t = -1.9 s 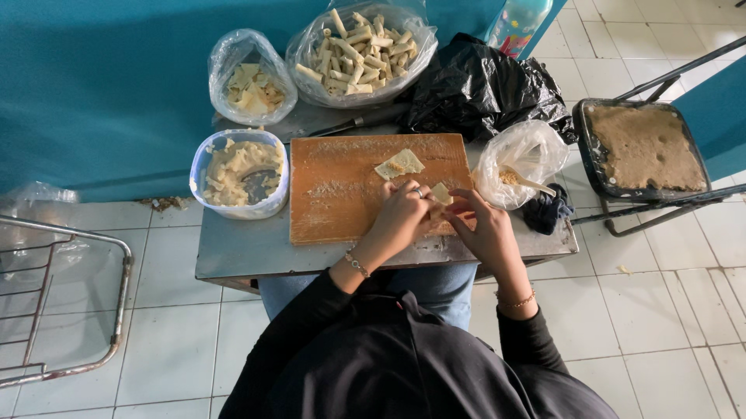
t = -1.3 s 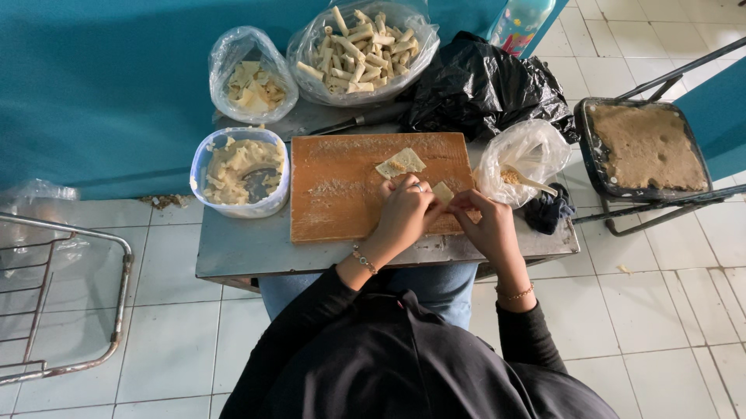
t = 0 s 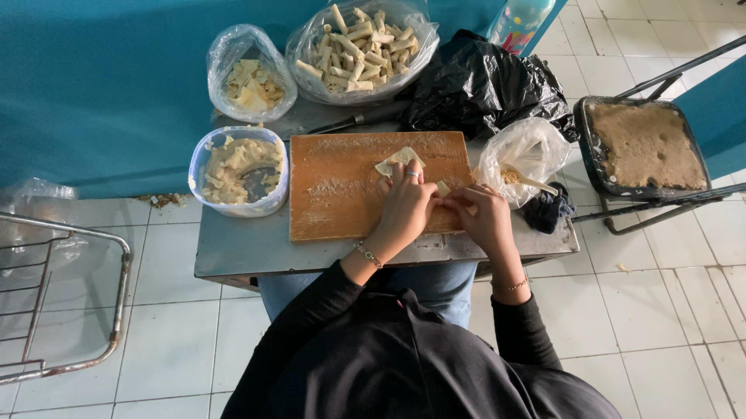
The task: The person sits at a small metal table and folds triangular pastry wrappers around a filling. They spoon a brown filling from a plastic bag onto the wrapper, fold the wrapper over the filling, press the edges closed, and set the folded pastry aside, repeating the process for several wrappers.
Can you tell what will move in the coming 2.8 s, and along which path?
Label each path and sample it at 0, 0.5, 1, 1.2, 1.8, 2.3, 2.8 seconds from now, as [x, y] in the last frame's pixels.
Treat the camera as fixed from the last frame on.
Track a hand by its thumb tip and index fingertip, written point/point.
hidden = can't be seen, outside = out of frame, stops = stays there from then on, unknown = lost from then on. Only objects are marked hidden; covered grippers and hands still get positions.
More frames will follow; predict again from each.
small filled pastry wrapper: [443, 192] [442, 189] [439, 190] [440, 190] hidden hidden [437, 174]
left hand: [437, 200]/[435, 198] [426, 202]/[429, 203] [430, 207]/[433, 201] [427, 212]/[433, 192] [426, 211]/[430, 189] [425, 205]/[434, 175] [396, 208]/[390, 212]
right hand: [448, 203]/[451, 196] [449, 197]/[450, 192] [446, 201]/[446, 190] [448, 198]/[447, 190] [453, 194]/[449, 182] [447, 196]/[444, 176] [448, 182]/[443, 171]

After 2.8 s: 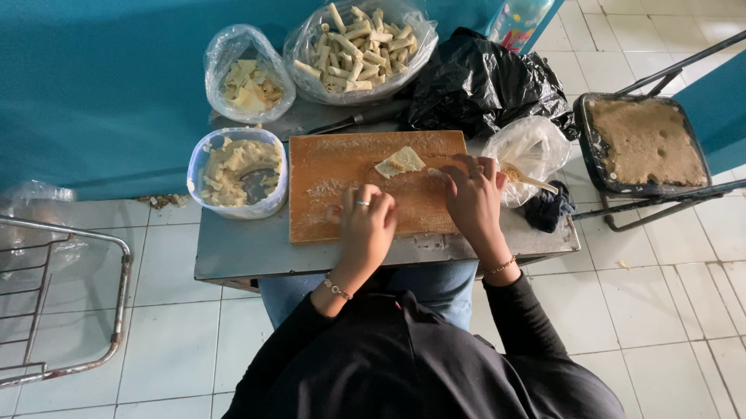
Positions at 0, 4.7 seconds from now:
left hand: [396, 208]/[390, 211] [381, 171]/[373, 165]
right hand: [448, 181]/[443, 170] [610, 183]/[614, 158]

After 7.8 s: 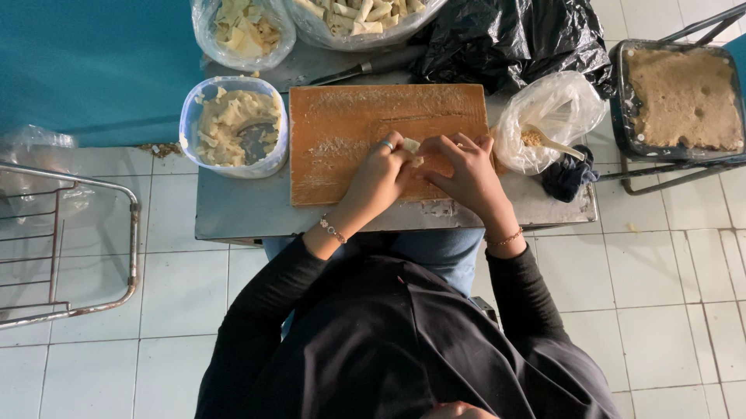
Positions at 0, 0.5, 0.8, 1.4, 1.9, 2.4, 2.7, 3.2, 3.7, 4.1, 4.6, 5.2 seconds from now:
small filled pastry wrapper: [411, 149] [411, 151] [411, 149] [409, 148] [408, 146] [408, 145] [406, 144] [407, 143] [403, 143] [402, 138] [400, 132] [399, 124]
left hand: [414, 164]/[411, 159] [406, 159]/[408, 151] [397, 163]/[408, 157] [404, 157]/[398, 156] [404, 158]/[402, 152] [405, 155]/[401, 152] [399, 160]/[401, 153] [402, 157]/[403, 152] [395, 160]/[399, 140] [394, 163]/[395, 148] [389, 166]/[395, 131] [394, 182]/[393, 167]
right hand: [419, 174]/[425, 148] [417, 164]/[421, 157] [419, 167]/[420, 159] [419, 160]/[418, 157] [420, 152]/[418, 150] [413, 156]/[417, 153] [415, 154]/[415, 149] [413, 156]/[412, 149] [422, 160]/[409, 140] [419, 153]/[409, 134] [414, 148]/[406, 135] [407, 138]/[406, 115]

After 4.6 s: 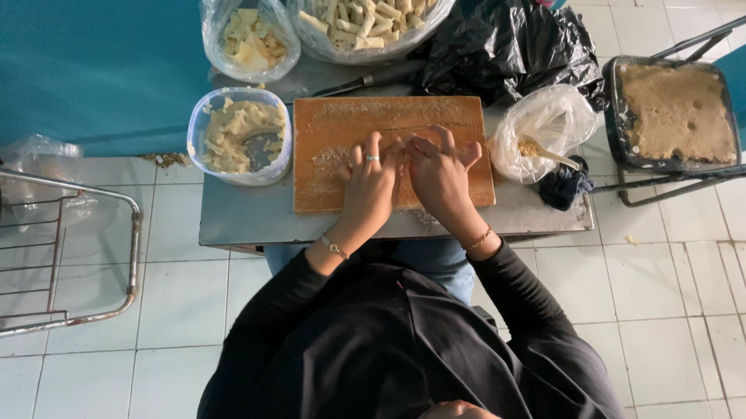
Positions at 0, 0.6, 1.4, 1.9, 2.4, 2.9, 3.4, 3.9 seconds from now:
black plastic bag: [508, 50] [508, 50] [508, 50] [508, 50] [510, 37] [510, 37] [523, 26] [543, 35]
stack of pale pastry wrappers: hidden hidden hidden hidden hidden hidden [502, 68] [486, 48]
left hand: [389, 176]/[396, 142] [394, 191]/[393, 177] [388, 194]/[394, 182] [389, 195]/[394, 184] [391, 197]/[395, 188] [398, 190]/[398, 183] [470, 89]/[477, 81] [443, 41]/[449, 12]
right hand: [414, 158]/[406, 145] [407, 148]/[406, 127] [411, 106]/[416, 90] [468, 85]/[463, 56] [487, 81]/[485, 83] [493, 77]/[490, 73] outside [458, 77]/[462, 56]

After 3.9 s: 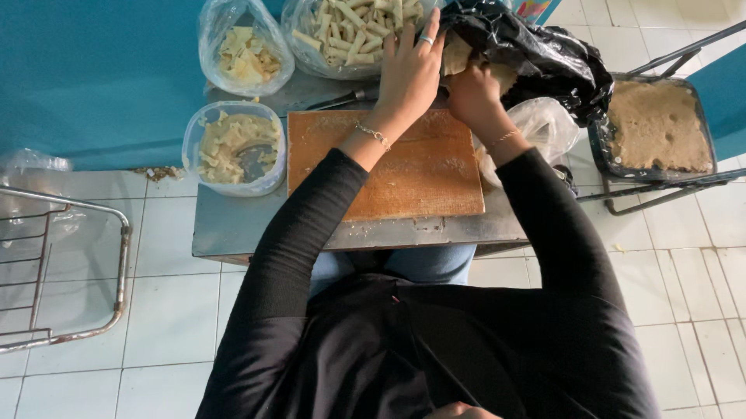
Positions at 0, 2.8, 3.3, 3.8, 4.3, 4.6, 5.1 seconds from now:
black plastic bag: [525, 52] [535, 69] [535, 64] [524, 54] [514, 63] [507, 60] [499, 63]
stack of pale pastry wrappers: [472, 64] hidden [467, 56] [441, 76] [361, 152] [345, 165] [341, 169]
left hand: [431, 58]/[436, 30] [476, 60]/[489, 38] [460, 70]/[472, 58] [416, 110]/[431, 62] [346, 167]/[339, 137] [331, 179]/[322, 151] [328, 181]/[312, 150]
right hand: [447, 91]/[450, 71] [490, 44]/[497, 40] [463, 55]/[475, 51] [450, 86]/[448, 72] [466, 42]/[483, 15] [444, 106]/[431, 101] [431, 109]/[427, 95]

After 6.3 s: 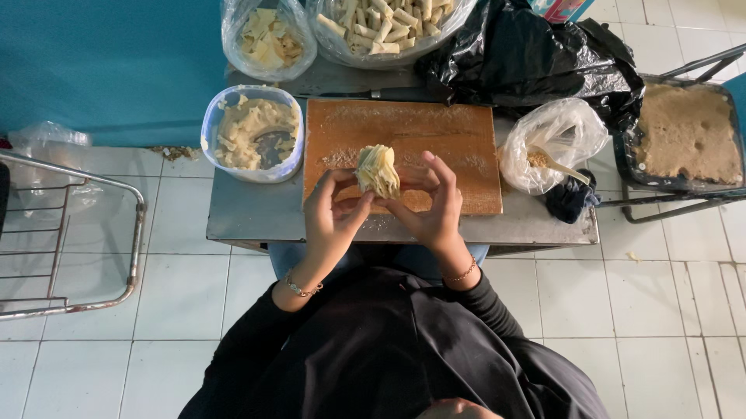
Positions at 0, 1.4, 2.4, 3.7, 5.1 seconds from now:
stack of pale pastry wrappers: [378, 171] [402, 195] [400, 202] [393, 195] [400, 173]
smaller stack of triangular wrappers: hidden hidden hidden [340, 181] [271, 214]
left hand: [371, 194]/[361, 180] [404, 223]/[377, 199] [395, 229]/[388, 218] [324, 189]/[316, 168] [390, 187]/[390, 152]
right hand: [383, 200]/[425, 152] [423, 213]/[447, 192] [441, 246]/[433, 190] [415, 197]/[439, 172] [413, 193]/[432, 164]

